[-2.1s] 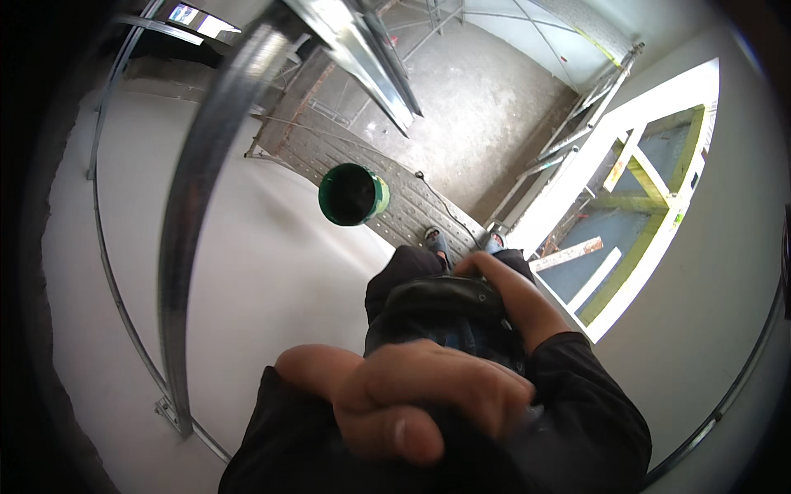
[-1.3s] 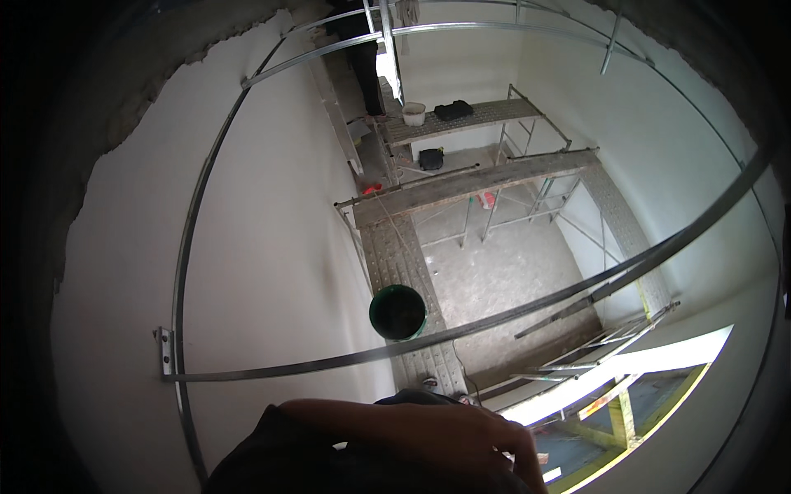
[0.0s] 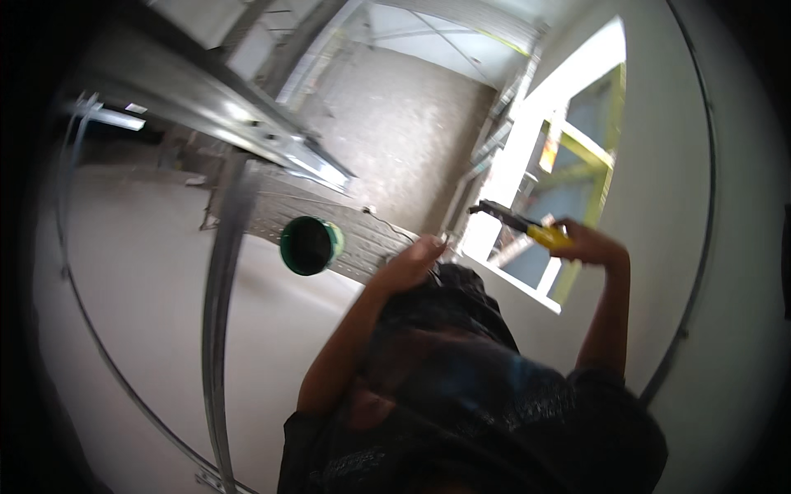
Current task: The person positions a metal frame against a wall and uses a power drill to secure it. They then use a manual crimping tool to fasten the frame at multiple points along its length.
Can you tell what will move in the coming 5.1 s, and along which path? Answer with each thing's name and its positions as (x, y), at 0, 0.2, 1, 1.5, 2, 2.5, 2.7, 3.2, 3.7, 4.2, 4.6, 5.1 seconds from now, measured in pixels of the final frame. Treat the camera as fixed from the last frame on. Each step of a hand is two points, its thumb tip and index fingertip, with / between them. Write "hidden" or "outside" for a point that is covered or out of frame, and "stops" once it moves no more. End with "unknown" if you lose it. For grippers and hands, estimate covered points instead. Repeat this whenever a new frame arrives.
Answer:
black hand riveter with yellow handles: (517, 221) (478, 224) (469, 120) (432, 166) (404, 221) (410, 234) (420, 238) (421, 235) (433, 236) (446, 244) (359, 244) (330, 230)
small metal rivet: hidden hidden hidden hidden hidden hidden hidden (470, 215) (470, 206) (392, 161) (274, 166) (249, 155)
left hand: (446, 254)/(449, 248) (478, 202)/(481, 208) (487, 124)/(477, 100) (464, 174)/(442, 118) (422, 224)/(401, 179) (422, 239)/(401, 191) (428, 241)/(408, 195) (426, 241)/(403, 196) (433, 245)/(421, 200) (449, 258)/(430, 192) outside (235, 153)/(221, 175)
right hand: (552, 257)/(555, 228) (520, 261)/(512, 235) (449, 276)/(448, 277) (446, 276)/(447, 278) (466, 270)/(469, 271) (511, 256)/(513, 262) (502, 241)/(498, 250) (491, 215)/(481, 224) (458, 223)/(486, 215) (440, 296)/(404, 260) (347, 281)/(332, 254) (317, 268)/(313, 252)

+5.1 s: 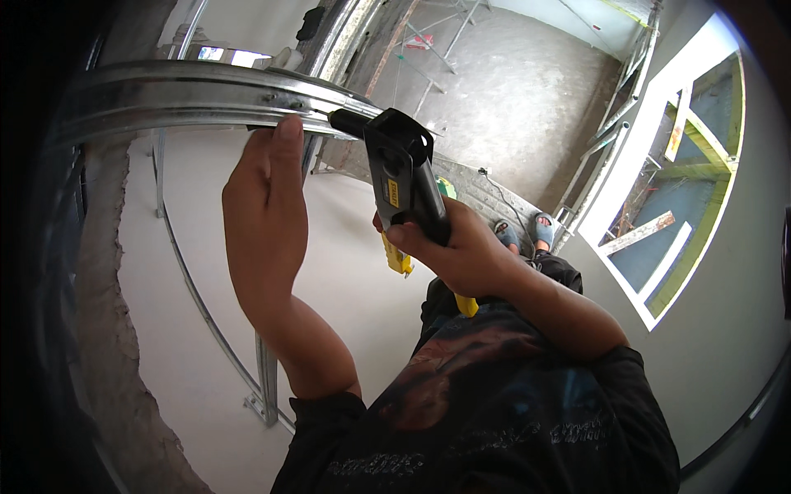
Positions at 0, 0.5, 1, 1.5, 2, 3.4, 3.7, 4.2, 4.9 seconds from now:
black hand riveter with yellow handles: (412, 195) (406, 193) (416, 194) (414, 191) (413, 169) (391, 180) (439, 184) (653, 213) (623, 215)
left hand: (289, 119)/(288, 137) (291, 113)/(308, 148) (298, 117)/(311, 153) (307, 114)/(316, 150) (302, 109)/(310, 138) (444, 283)/(342, 223) (441, 267)/(389, 220) (508, 239)/(525, 229) (525, 240)/(510, 233)
right hand: (390, 236)/(393, 216) (391, 237)/(401, 216) (400, 238)/(407, 214) (397, 228)/(411, 207) (372, 202)/(382, 199) (368, 202)/(361, 188) (383, 185)/(393, 176) (672, 201)/(675, 157) (613, 220)/(612, 224)

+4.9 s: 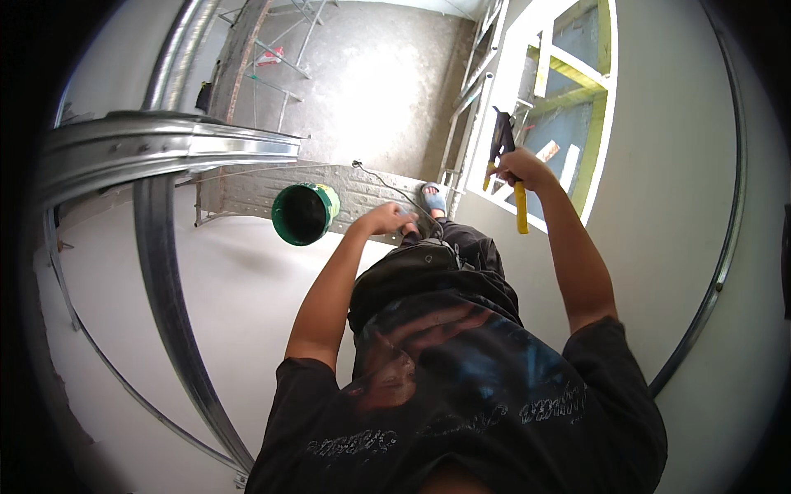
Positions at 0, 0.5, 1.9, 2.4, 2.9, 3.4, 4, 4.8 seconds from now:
black hand riveter with yellow handles: (506, 156) (484, 150) hidden hidden hidden hidden hidden hidden
green corded power drill: hidden (414, 253) (472, 139) (584, 85) (507, 153) (397, 180) (388, 172) (362, 186)
left hand: (417, 214)/(400, 214) (396, 199)/(397, 208) (428, 145)/(442, 156) (543, 177)/(488, 92) (527, 196)/(477, 129) (198, 209)/(163, 223) (190, 205)/(187, 254) (191, 206)/(175, 240)
right hand: (498, 163)/(498, 168) (480, 164)/(476, 167) (479, 130)/(442, 130) (529, 139)/(566, 129) (523, 258)/(511, 141) (456, 244)/(428, 132) (456, 233)/(421, 121) (416, 225)/(380, 147)

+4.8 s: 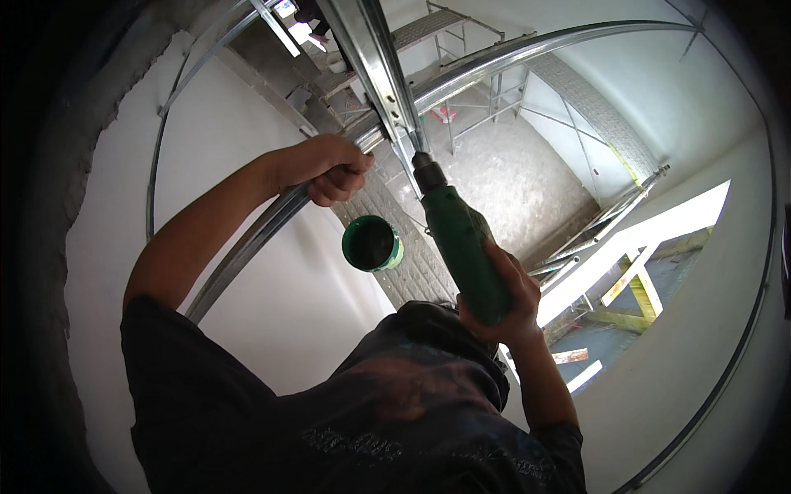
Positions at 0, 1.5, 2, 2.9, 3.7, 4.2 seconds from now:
green corded power drill: (463, 249) (461, 241) (470, 241) (463, 226) (470, 242) (471, 243)
right hand: (468, 297)/(492, 237) (478, 291)/(468, 244) (488, 294)/(481, 240) (483, 268)/(465, 223) (485, 302)/(483, 239) (477, 303)/(493, 242)

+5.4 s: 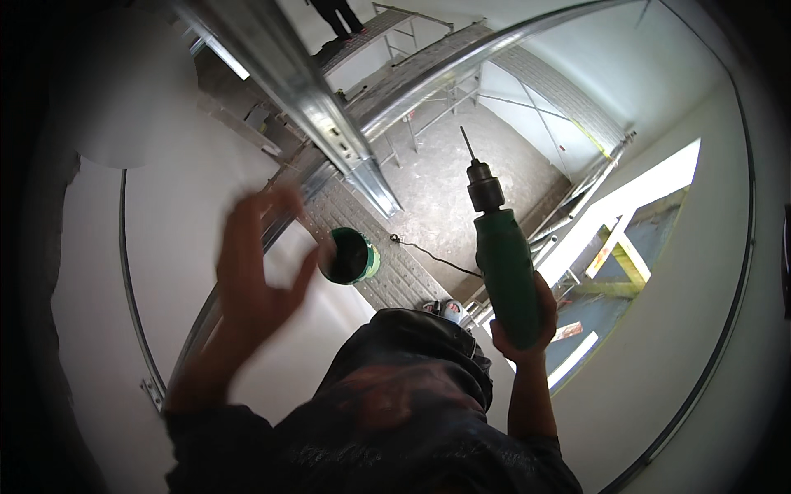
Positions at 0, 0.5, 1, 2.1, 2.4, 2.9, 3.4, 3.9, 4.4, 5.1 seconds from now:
black hand riveter with yellow handles: hidden hidden hidden hidden hidden (514, 295) (465, 277) (392, 282) (326, 333) (304, 301)
green corded power drill: (506, 269) (475, 284) (460, 279) (403, 306) (399, 308) hidden hidden hidden hidden hidden
left hand: (334, 250)/(299, 195) (495, 227)/(495, 250) (466, 225)/(457, 239) (414, 279)/(409, 288) (404, 282)/(402, 293) (442, 318)/(438, 328) (425, 319)/(423, 329) (399, 294)/(392, 270) (333, 320)/(323, 310) (299, 299)/(292, 307)
right hand: (488, 322)/(536, 273) (459, 314)/(498, 285) (472, 329)/(484, 287) (422, 349)/(425, 347) (414, 345)/(421, 341) (517, 289)/(519, 284) (472, 265)/(473, 268) (385, 263)/(389, 273) (481, 327)/(483, 329) (423, 325)/(424, 320)

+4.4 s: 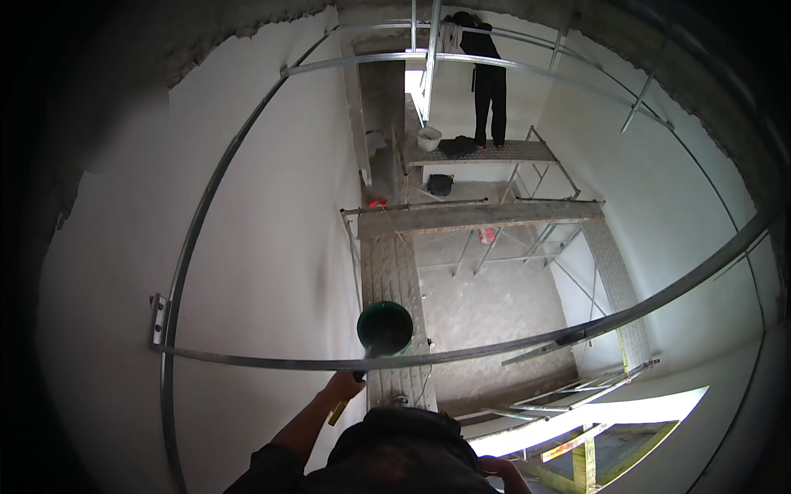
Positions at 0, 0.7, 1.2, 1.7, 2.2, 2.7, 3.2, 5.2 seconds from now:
black hand riveter with yellow handles: (350, 387) (367, 356) (324, 327) (338, 381) (360, 386) (407, 390) (394, 377) (406, 378)
left hand: (366, 382)/(361, 367) (367, 354)/(348, 351) (326, 335)/(315, 332) (349, 388)/(334, 383) (372, 392)/(357, 385) (418, 398)/(408, 385) (407, 386)/(394, 371) (416, 389)/(402, 378)
right hand: (469, 460)/(466, 461) (428, 432)/(430, 429) (439, 444)/(441, 441) (467, 463)/(468, 458) (468, 419)/(465, 419) (428, 404)/(421, 392) (449, 398)/(442, 399) (501, 444)/(499, 447)

